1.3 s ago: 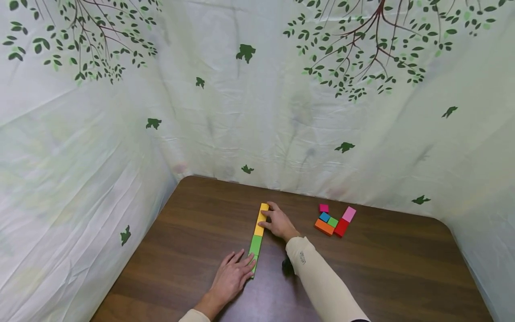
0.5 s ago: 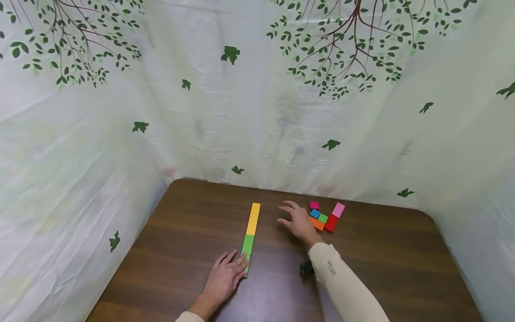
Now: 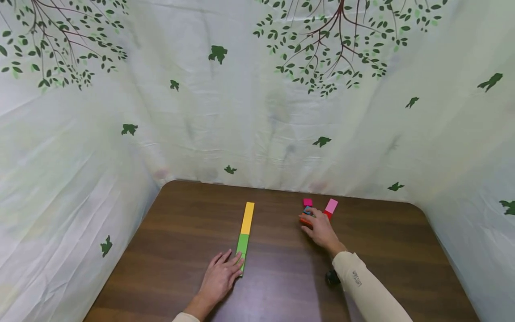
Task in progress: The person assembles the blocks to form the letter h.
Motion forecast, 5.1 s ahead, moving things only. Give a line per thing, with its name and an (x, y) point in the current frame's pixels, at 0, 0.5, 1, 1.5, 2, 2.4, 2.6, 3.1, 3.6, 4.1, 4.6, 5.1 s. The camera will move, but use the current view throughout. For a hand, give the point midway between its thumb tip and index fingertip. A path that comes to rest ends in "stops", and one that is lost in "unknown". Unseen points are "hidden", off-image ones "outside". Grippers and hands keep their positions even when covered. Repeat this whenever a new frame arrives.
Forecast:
orange rectangular block: (305, 221) (306, 219) (303, 223) (300, 228) (296, 239) (293, 246) (291, 249) (289, 256) (290, 263) (289, 266) stops
right hand: (292, 222) (299, 224) (295, 228) (291, 233) (286, 242) (282, 249) (282, 253) (280, 259) (281, 265) (281, 268) stops

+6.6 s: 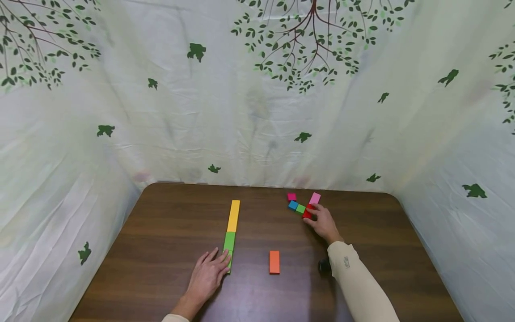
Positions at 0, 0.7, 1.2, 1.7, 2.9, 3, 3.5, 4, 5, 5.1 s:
red rectangular block: (308, 212) (308, 214) (306, 220) (300, 228) (278, 234) (276, 235) (275, 239) stops
right hand: (299, 214) (299, 218) (297, 225) (291, 233) (269, 237) (268, 237) (266, 241) stops

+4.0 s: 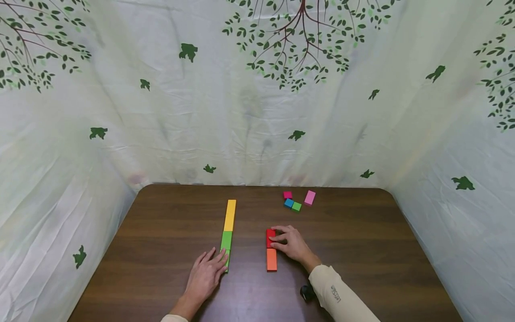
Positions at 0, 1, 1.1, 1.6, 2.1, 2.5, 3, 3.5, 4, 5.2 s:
right hand: (263, 241) (263, 242) (263, 242) (262, 242) (262, 243) (262, 243) (262, 242) (269, 234) (297, 212) (300, 206)

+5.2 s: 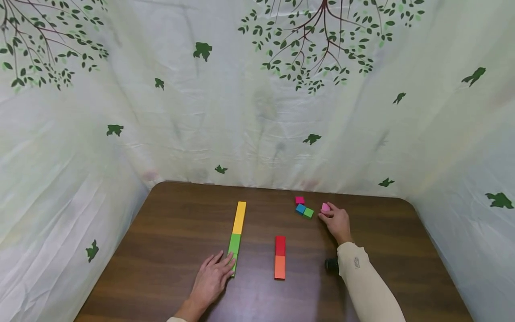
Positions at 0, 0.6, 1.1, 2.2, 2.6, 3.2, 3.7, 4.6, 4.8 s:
light pink rectangular block: (326, 209) (319, 226) (311, 233) (297, 224) (293, 220) (288, 218) (284, 217) (278, 216) (275, 217)
right hand: (313, 212) (307, 232) (299, 239) (288, 228) (285, 225) (281, 221) (277, 221) (272, 220) (270, 220)

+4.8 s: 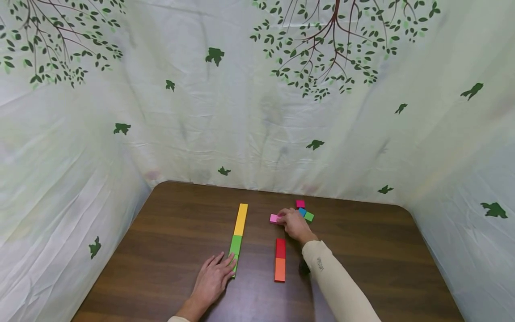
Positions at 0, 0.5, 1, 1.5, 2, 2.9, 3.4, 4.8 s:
light pink rectangular block: (278, 219) (269, 220) (261, 222) (255, 223) stops
right hand: (271, 222) (264, 223) (256, 224) (250, 227) (247, 228) (245, 227) (244, 228) (249, 225)

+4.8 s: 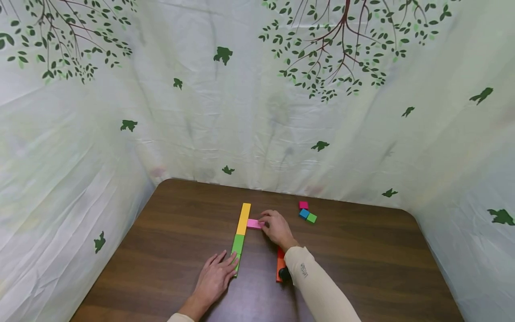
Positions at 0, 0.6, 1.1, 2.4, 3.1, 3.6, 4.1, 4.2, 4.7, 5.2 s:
small blue cube block: (304, 214) (304, 214) (304, 214) (303, 214) (294, 221) (286, 223) (277, 224) (276, 224) (271, 226) (269, 226)
right hand: (252, 225) (273, 217) (291, 215) (294, 218) (286, 223) (279, 225) (270, 226) (269, 227) (264, 228) (262, 228)

